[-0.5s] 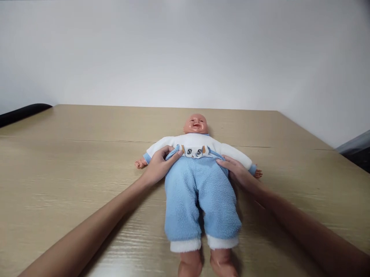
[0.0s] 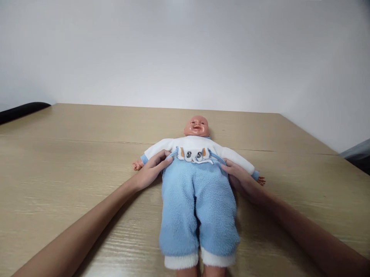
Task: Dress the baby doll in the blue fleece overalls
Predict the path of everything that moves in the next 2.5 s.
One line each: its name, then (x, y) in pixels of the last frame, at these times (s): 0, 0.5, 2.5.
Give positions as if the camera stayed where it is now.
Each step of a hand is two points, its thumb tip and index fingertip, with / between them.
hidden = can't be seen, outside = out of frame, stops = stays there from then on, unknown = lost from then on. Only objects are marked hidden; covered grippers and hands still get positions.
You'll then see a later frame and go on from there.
right hand: (221, 164)/(216, 166) (224, 163)/(217, 163) (223, 166)/(223, 168)

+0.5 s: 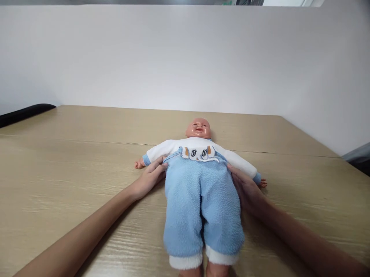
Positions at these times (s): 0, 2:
right hand: (225, 164)/(218, 164) (224, 167)/(224, 169)

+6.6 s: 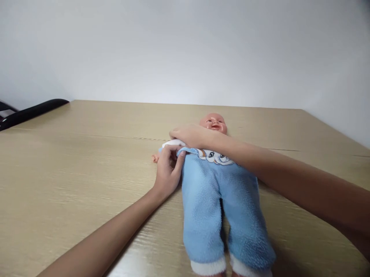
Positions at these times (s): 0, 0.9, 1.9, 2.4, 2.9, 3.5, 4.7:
left hand: (184, 153)/(183, 152) (174, 148)/(173, 150) unknown
right hand: (178, 147)/(176, 143) (188, 140)/(188, 137) (198, 146)/(204, 143) (203, 143)/(208, 141) (206, 139)/(210, 138) (210, 144)/(218, 151) (267, 178)/(270, 162)

